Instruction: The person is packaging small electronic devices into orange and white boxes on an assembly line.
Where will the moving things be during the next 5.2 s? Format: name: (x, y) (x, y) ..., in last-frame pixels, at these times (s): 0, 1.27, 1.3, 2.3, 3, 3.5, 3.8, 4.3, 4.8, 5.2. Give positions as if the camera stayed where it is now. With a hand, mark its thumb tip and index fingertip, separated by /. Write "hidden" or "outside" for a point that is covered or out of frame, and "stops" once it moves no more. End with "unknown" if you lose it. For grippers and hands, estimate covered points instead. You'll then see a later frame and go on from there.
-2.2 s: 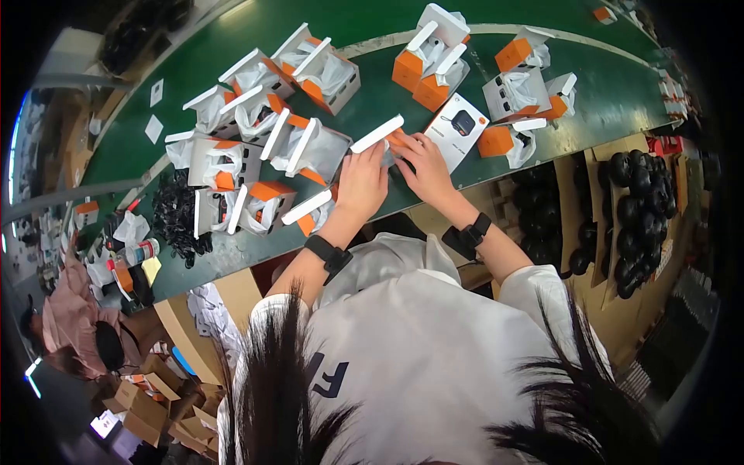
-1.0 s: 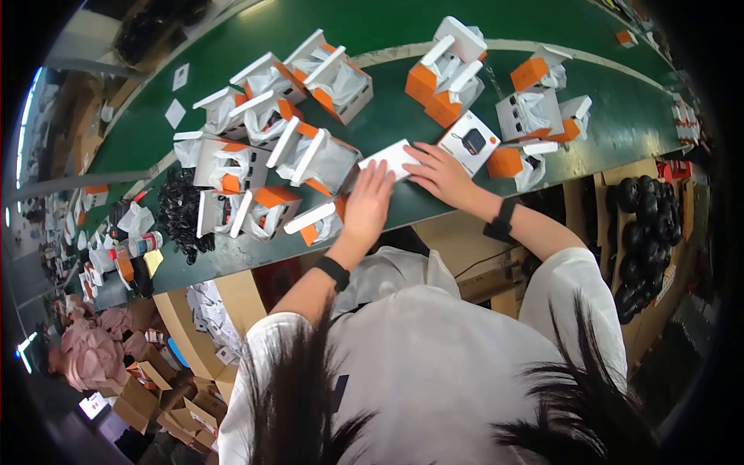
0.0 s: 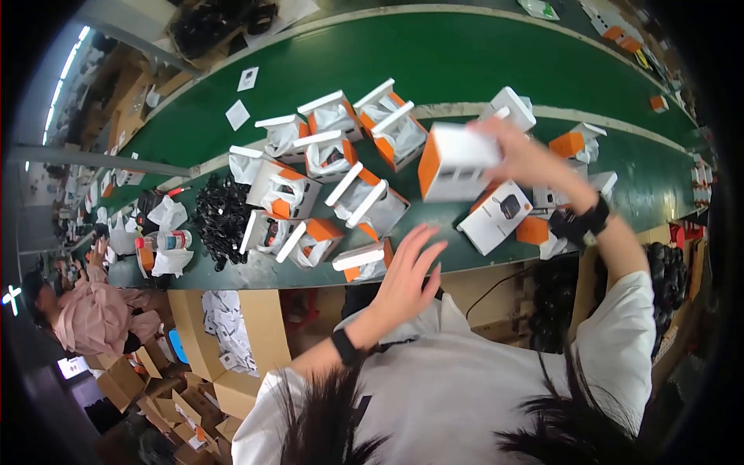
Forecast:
orange and white product box: (459, 160) (429, 67) stops
orange and white product box: (364, 260) (364, 260) (364, 260) (364, 260) (366, 253) (364, 244) stops
coiled black cable: hidden hidden hidden (317, 283) (383, 254) (376, 243) (378, 245) (380, 244) (380, 244) hidden
left hand: (434, 269)/(444, 241) (250, 262)/(236, 256) (246, 257)/(230, 251) (309, 296)/(313, 283) (360, 265)/(340, 241) (362, 260)/(364, 247) (369, 256)/(369, 253) (372, 253)/(373, 240) (372, 257)/(377, 244) (374, 261)/(381, 245)
right hand: (488, 176)/(468, 128) (388, 325)/(386, 318) (380, 327)/(379, 321) (310, 293)/(308, 278) (382, 255)/(389, 248) (372, 259)/(374, 249) (383, 248)/(390, 241) (386, 246)/(390, 244) (385, 261)/(391, 247) (393, 258)/(394, 247)

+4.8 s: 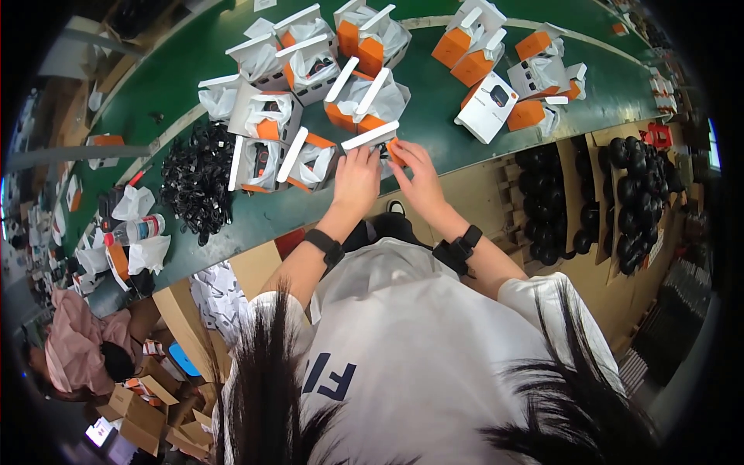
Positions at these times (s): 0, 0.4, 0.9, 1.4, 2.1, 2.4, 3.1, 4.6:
orange and white product box: (372, 149) (373, 152) (375, 157) (382, 162) (375, 162) (376, 161) (375, 164) outside
left hand: (376, 168)/(378, 153) (380, 170)/(384, 151) (369, 183)/(365, 167) (377, 179)/(368, 156) (359, 170)/(350, 157) (359, 170)/(349, 158) (364, 188)/(364, 179) (355, 247)/(347, 235)
right hand: (394, 164)/(397, 147) (401, 160)/(399, 147) (396, 170)/(392, 158) (401, 167)/(392, 143) (396, 169)/(392, 145) (396, 177)/(389, 161) (404, 170)/(396, 161) (478, 5)/outside

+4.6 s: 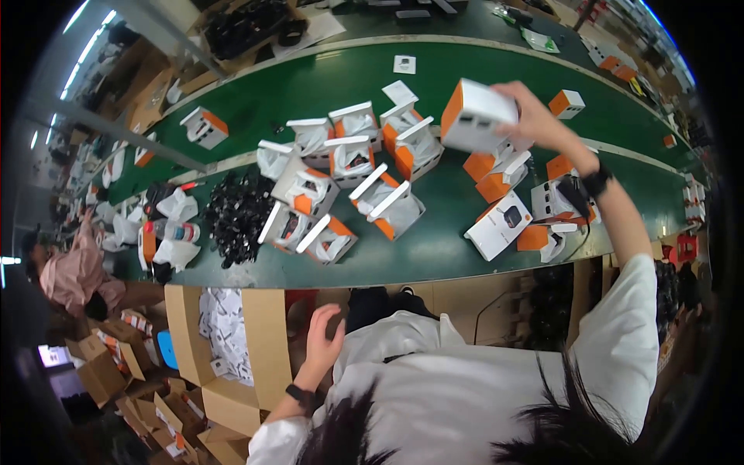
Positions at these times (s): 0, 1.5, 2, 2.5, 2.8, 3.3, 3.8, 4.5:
orange and white product box: (478, 117) (528, 85) stops
white instruction leaflet: (400, 93) (417, 117) (433, 86) (436, 83) (441, 82) (457, 177) (254, 273) (221, 262)
white instruction leaflet: (405, 64) (405, 64) (425, 69) (434, 78) (439, 79) (449, 166) (241, 261) (203, 239)
coiled black cable: (278, 128) (278, 128) (278, 128) (278, 128) (278, 128) (278, 128) (278, 128) (333, 122)
left hand: (342, 323)/(338, 312) (330, 338)/(329, 333) (351, 345)/(350, 343) (390, 376)/(387, 376) (405, 375)/(403, 377) (457, 208)/(430, 184) (233, 263)/(240, 263) (210, 257)/(211, 255)
right hand: (501, 131)/(494, 88) (423, 119)/(412, 102) (428, 85)/(430, 74) (436, 85)/(432, 74) (441, 82)/(439, 78) (461, 171)/(444, 154) (329, 157)/(333, 159) (341, 125)/(338, 114)

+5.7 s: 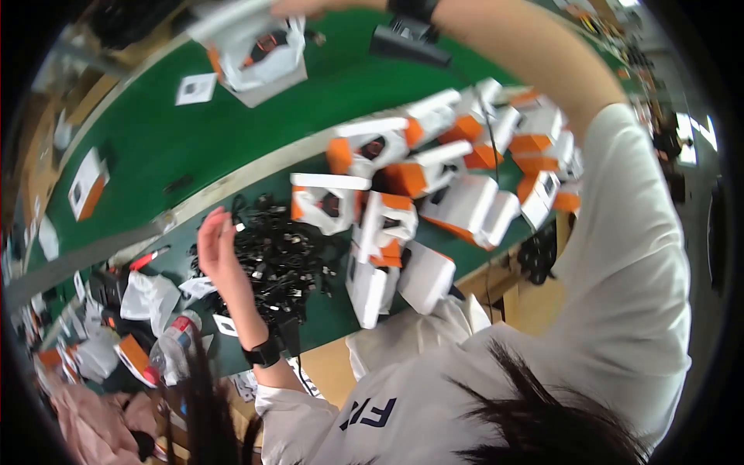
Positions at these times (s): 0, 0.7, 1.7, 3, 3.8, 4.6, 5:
white instruction leaflet: hidden hidden hidden (197, 289) (198, 294) (189, 309) (215, 346)
orange and white product box: (256, 52) (517, 175) hidden hidden hidden hidden hidden
coiled black cable: hidden hidden (335, 23) (234, 221) (221, 262) (203, 259) (216, 296)
coiled black cable: (177, 184) (177, 184) (186, 165) (154, 306) (231, 340) (219, 360) (223, 357)
white instruction leaflet: (195, 90) (195, 90) (195, 90) (157, 282) (225, 322) (218, 343) (235, 342)
left hand: (228, 223)/(224, 213) (270, 238)/(261, 227) (191, 156)/(189, 157) (167, 289)/(172, 291) (232, 329)/(243, 332) (221, 338)/(218, 343) (222, 340)/(220, 329)
right hand: (293, 25)/(294, 18) (533, 174)/(528, 162) (301, 35)/(304, 24) (239, 238)/(237, 225) (224, 281)/(216, 263) (210, 285)/(212, 275) (227, 328)/(234, 310)

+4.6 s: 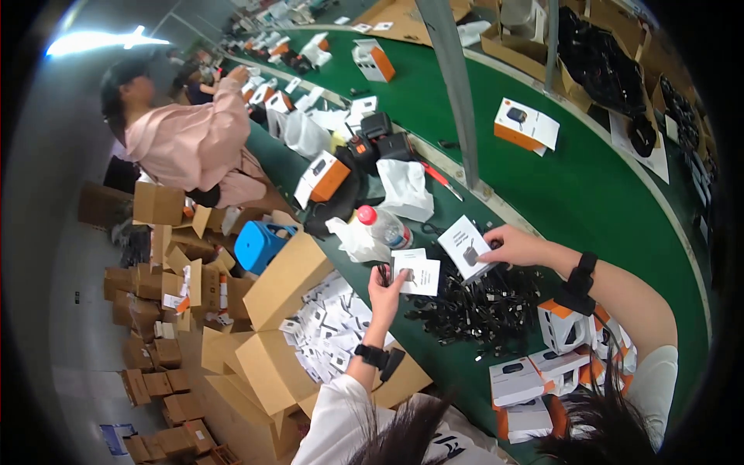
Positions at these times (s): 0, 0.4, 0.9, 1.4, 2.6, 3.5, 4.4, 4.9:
white instruction leaflet: (467, 249) (451, 285) (327, 318) hidden hidden hidden hidden hidden
coiled black cable: (494, 244) (481, 272) (528, 232) (580, 188) (596, 452) (574, 370) (612, 304) (618, 317)
coiled black cable: (384, 274) (412, 294) (311, 337) hidden (499, 448) (338, 181) (609, 308) (618, 318)
white instruction leaflet: (416, 276) (455, 306) (331, 330) hidden hidden hidden hidden hidden
empty orange and white box: (525, 126) (525, 126) (525, 126) (549, 142) (547, 375) (349, 86) (349, 86) hidden
coiled black cable: (446, 144) (446, 144) (446, 144) (446, 144) (446, 144) (446, 144) (446, 144) (514, 192)
left hand: (403, 271)/(396, 269) (428, 282)/(432, 276) (326, 321)/(322, 318) (308, 343)/(307, 355) (518, 412)/(527, 350) (356, 176)/(358, 189) (569, 228)/(572, 227) (518, 199)/(509, 196)
right hand: (479, 259)/(482, 256) (461, 290)/(474, 290) (520, 246)/(517, 244) (568, 167)/(574, 181) (593, 445)/(590, 444) (575, 381)/(570, 370) (608, 299)/(607, 303) (613, 316)/(607, 321)

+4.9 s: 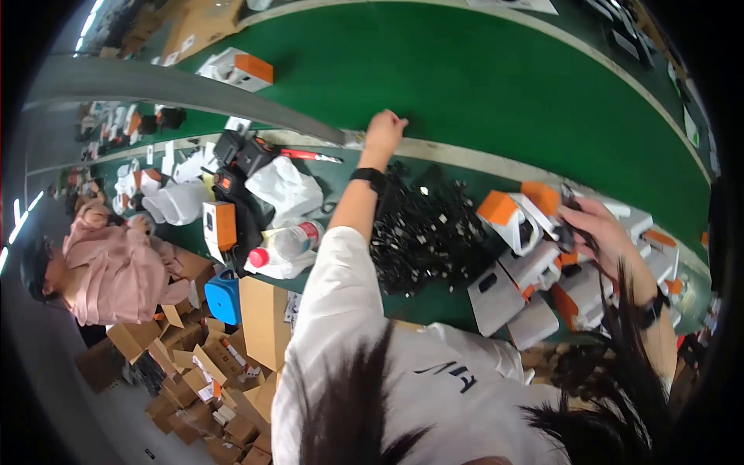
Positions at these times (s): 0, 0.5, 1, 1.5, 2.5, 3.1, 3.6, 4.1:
coiled black cable: (570, 207) (458, 218) hidden hidden hidden hidden hidden hidden
coiled black cable: (564, 235) (457, 233) hidden hidden hidden hidden hidden hidden
coiled black cable: (393, 120) (375, 202) hidden hidden hidden hidden hidden hidden
white instruction leaflet: (237, 124) (237, 124) (237, 124) (248, 119) (263, 94) (283, 99) (295, 92) (268, 281)
left hand: (403, 119)/(393, 121) (388, 196)/(380, 190) (259, 125)/(254, 128) (291, 118)/(274, 108) (287, 105)/(265, 115) (296, 94)/(301, 76) (372, 23)/(368, 16) (281, 178)/(277, 173)
right hand: (563, 210)/(559, 214) (465, 246)/(458, 212) (536, 236)/(523, 223) unknown

